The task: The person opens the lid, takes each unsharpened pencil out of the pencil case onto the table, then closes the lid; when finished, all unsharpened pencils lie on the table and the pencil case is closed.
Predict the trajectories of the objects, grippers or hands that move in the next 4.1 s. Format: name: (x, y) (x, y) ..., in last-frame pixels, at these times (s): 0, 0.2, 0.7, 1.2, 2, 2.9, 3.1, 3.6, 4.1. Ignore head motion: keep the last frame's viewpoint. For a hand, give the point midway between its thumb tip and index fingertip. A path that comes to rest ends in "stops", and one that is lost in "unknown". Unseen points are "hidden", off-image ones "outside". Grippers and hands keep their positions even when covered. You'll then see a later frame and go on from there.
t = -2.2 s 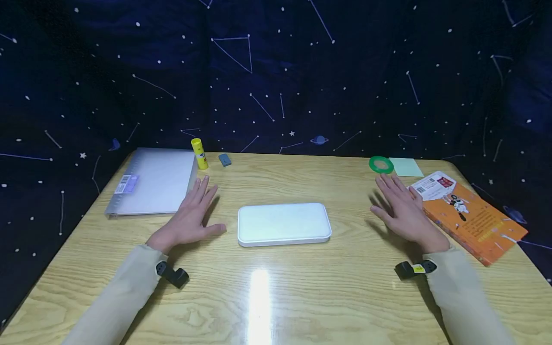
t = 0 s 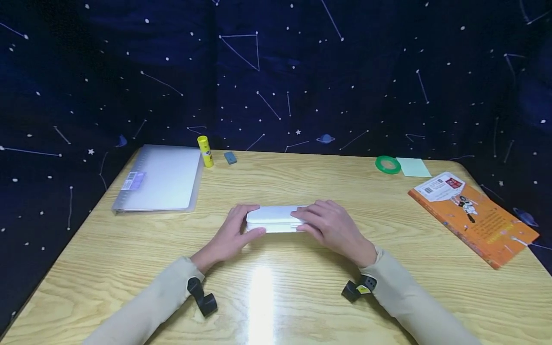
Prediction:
white hinged pencil case: (285, 219) (286, 220) (286, 222) (296, 224) (293, 215) stops
red pencil: hidden hidden hidden hidden hidden hidden (293, 223) (297, 220) (358, 218)
right hand: (299, 220) (301, 220) (300, 224) (303, 202) (300, 157) (314, 223) (313, 223) (321, 219) (374, 219)

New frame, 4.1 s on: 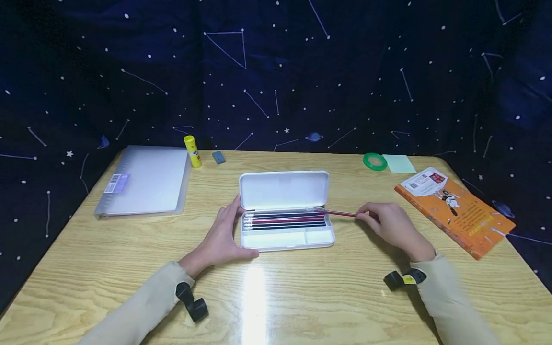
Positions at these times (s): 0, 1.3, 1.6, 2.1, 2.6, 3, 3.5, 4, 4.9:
red pencil: (348, 215) (370, 215) stops
dark blue pencil: hidden hidden hidden (283, 217) (284, 217) (301, 212) (355, 216) (372, 224) (371, 219)
right hand: (363, 216) (332, 213) (313, 218) (299, 218) (301, 218) (321, 216) (371, 219) (389, 224) (365, 211)

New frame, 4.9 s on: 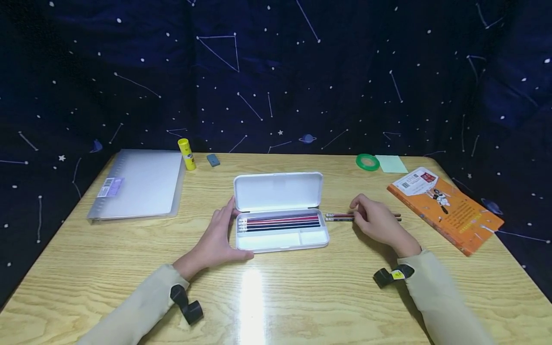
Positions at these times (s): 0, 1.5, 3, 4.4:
red pencil: hidden (279, 221) (357, 219) (365, 222)
right hand: (358, 210) (284, 220) (362, 221) (352, 215)

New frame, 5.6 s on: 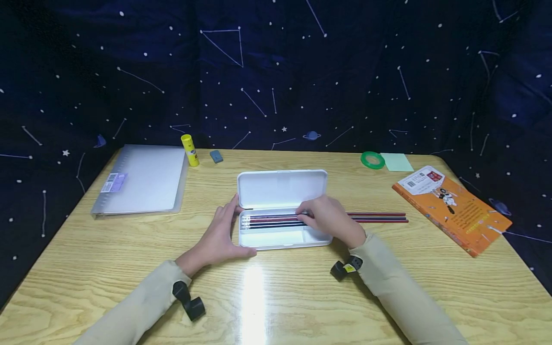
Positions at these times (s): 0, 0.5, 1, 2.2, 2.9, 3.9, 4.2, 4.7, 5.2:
dark blue pencil: (282, 217) (282, 217) (294, 212) (371, 227) (369, 220) stops
red pencil: hidden hidden (282, 220) (282, 220) (282, 220) (282, 220) (282, 220) (286, 215) (337, 215)
right hand: (302, 216) (303, 216) (316, 214) (393, 229) (380, 216) (303, 218) (302, 221) (306, 218) (355, 219)

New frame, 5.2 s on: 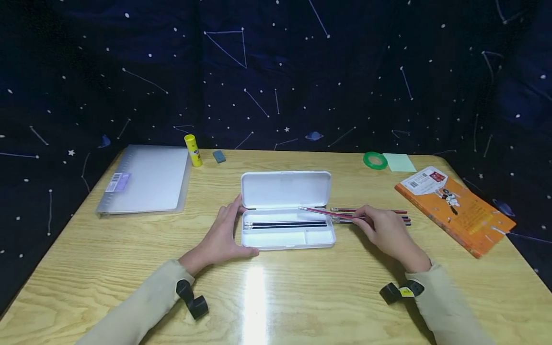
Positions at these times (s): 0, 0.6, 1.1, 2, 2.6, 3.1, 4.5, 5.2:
red pencil: (340, 215) (375, 233) (372, 222) stops
dark blue pencil: (285, 222) (285, 222) (285, 222) (285, 222) (285, 223) (285, 221) (350, 222) (373, 229)
right hand: (358, 219) (394, 233) (389, 224) (323, 219) (303, 223) (303, 223) (366, 226) (388, 229)

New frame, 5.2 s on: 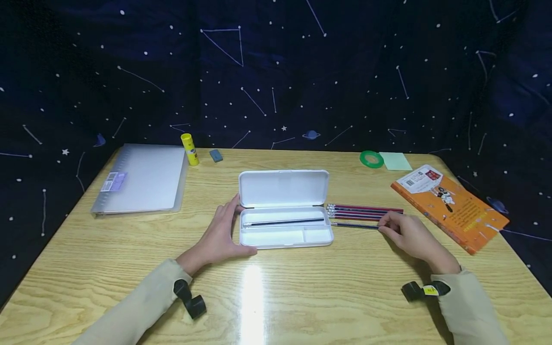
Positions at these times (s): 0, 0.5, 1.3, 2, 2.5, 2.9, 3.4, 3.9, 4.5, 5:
dark blue pencil: (284, 222) (284, 222) (284, 222) (284, 221) (304, 215) (349, 221) (372, 229) (370, 223) stops
right hand: (384, 227) (382, 216) (323, 218) (299, 221) (322, 216) (364, 222) (385, 229) (382, 215) (333, 217) (301, 228)

